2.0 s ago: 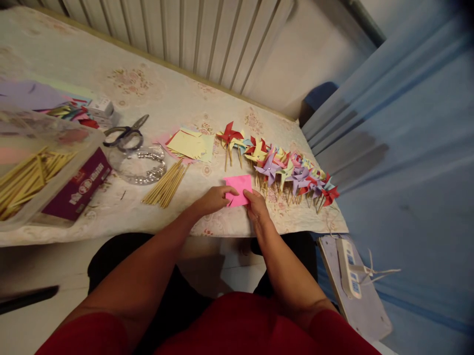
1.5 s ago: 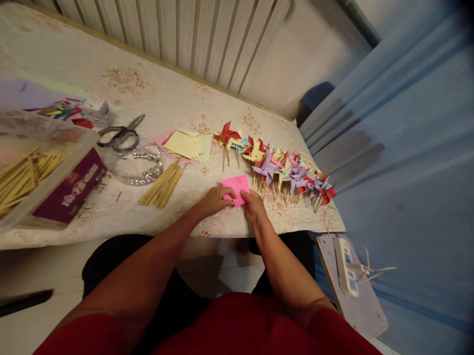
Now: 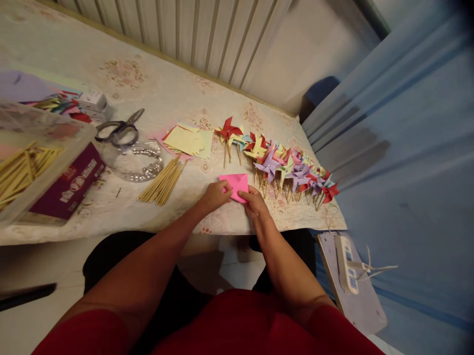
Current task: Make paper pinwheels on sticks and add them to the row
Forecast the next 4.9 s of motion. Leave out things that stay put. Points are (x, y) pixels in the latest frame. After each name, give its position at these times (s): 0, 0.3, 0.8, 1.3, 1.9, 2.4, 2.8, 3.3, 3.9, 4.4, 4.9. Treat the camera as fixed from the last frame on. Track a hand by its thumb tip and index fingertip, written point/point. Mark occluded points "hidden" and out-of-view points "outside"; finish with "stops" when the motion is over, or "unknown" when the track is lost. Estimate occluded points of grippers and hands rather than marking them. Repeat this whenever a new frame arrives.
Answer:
pink paper pinwheel: (236, 186) (236, 186) (236, 186) (237, 186) (239, 179) (230, 174) (225, 174) (222, 175) (223, 176) stops
left hand: (231, 192)/(230, 193) (231, 193)/(230, 193) (230, 193)/(230, 194) (230, 192)/(229, 192) (230, 179)/(232, 180) (229, 183)/(228, 182) (225, 180)/(222, 181) (222, 178)/(219, 179) (224, 181)/(220, 184) (225, 182)/(222, 186) unknown
right hand: (237, 193)/(239, 187) (235, 192)/(237, 187) (234, 192)/(235, 188) (233, 191)/(235, 188) (237, 183)/(240, 179) (232, 179)/(234, 178) (225, 179)/(227, 178) (234, 185)/(235, 185) (230, 186)/(228, 188) stops

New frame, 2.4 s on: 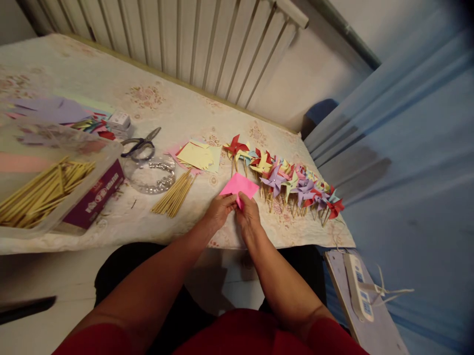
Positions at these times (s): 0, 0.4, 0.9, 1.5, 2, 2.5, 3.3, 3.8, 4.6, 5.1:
pink paper pinwheel: (239, 188) (234, 188) (231, 189) (232, 190) (234, 190) (234, 191) (234, 191) (234, 191) (239, 200) (246, 188)
right hand: (240, 193)/(242, 192) (234, 193)/(236, 191) (242, 199)/(243, 199) (238, 200)/(236, 202) (237, 197)/(237, 203) (237, 197)/(237, 204) (237, 196)/(237, 203) (248, 192)/(250, 195) (239, 202)/(239, 199) (246, 190)/(248, 184)

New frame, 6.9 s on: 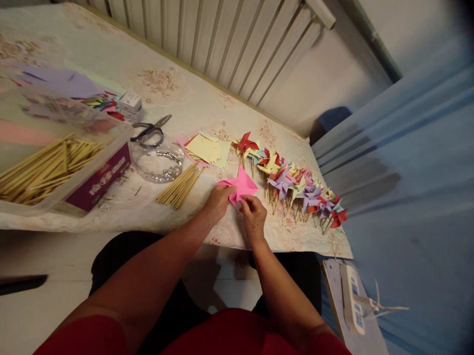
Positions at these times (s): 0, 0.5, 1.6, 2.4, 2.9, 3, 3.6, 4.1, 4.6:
pink paper pinwheel: (241, 185) (242, 186) (242, 186) (245, 192) (243, 198) (243, 199) (249, 191) (244, 187) (240, 188)
left hand: (240, 188)/(236, 190) (241, 190)/(237, 193) (241, 191)/(238, 193) (243, 193)/(239, 195) (246, 201)/(243, 201) (245, 202)/(243, 202) (241, 181)/(243, 187) (243, 188)/(242, 189) (240, 191)/(238, 192)
right hand: (242, 200)/(241, 198) (244, 192)/(242, 198) (241, 192)/(239, 197) (263, 186)/(261, 190) (245, 198)/(246, 197) (245, 199)/(246, 198) (251, 191)/(253, 190) (245, 188)/(248, 188) (241, 190)/(244, 191)

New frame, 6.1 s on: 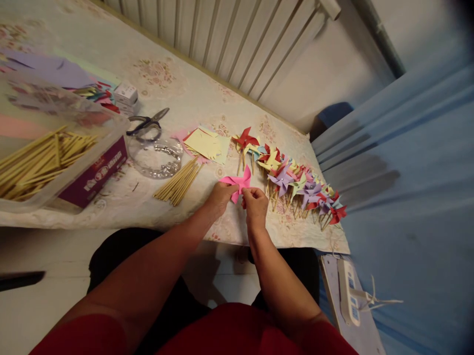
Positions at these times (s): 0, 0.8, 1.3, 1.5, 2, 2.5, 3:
right hand: (244, 188)/(244, 192) (244, 188)/(247, 195) (244, 189)/(246, 195) (243, 189)/(246, 195) (258, 193)/(258, 193) (248, 204)/(243, 205) (247, 205)/(243, 207)

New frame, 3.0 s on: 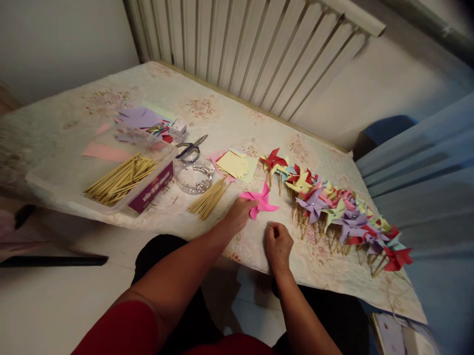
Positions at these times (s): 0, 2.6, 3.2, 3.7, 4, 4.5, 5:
pink paper pinwheel: (261, 202) hidden (255, 194) stops
right hand: (272, 227)/(268, 228) (213, 169)/(213, 170) (264, 231)/(266, 237) (266, 231)/(261, 234) (265, 231)/(262, 235) (266, 231)/(263, 233) (267, 209)/(265, 211)

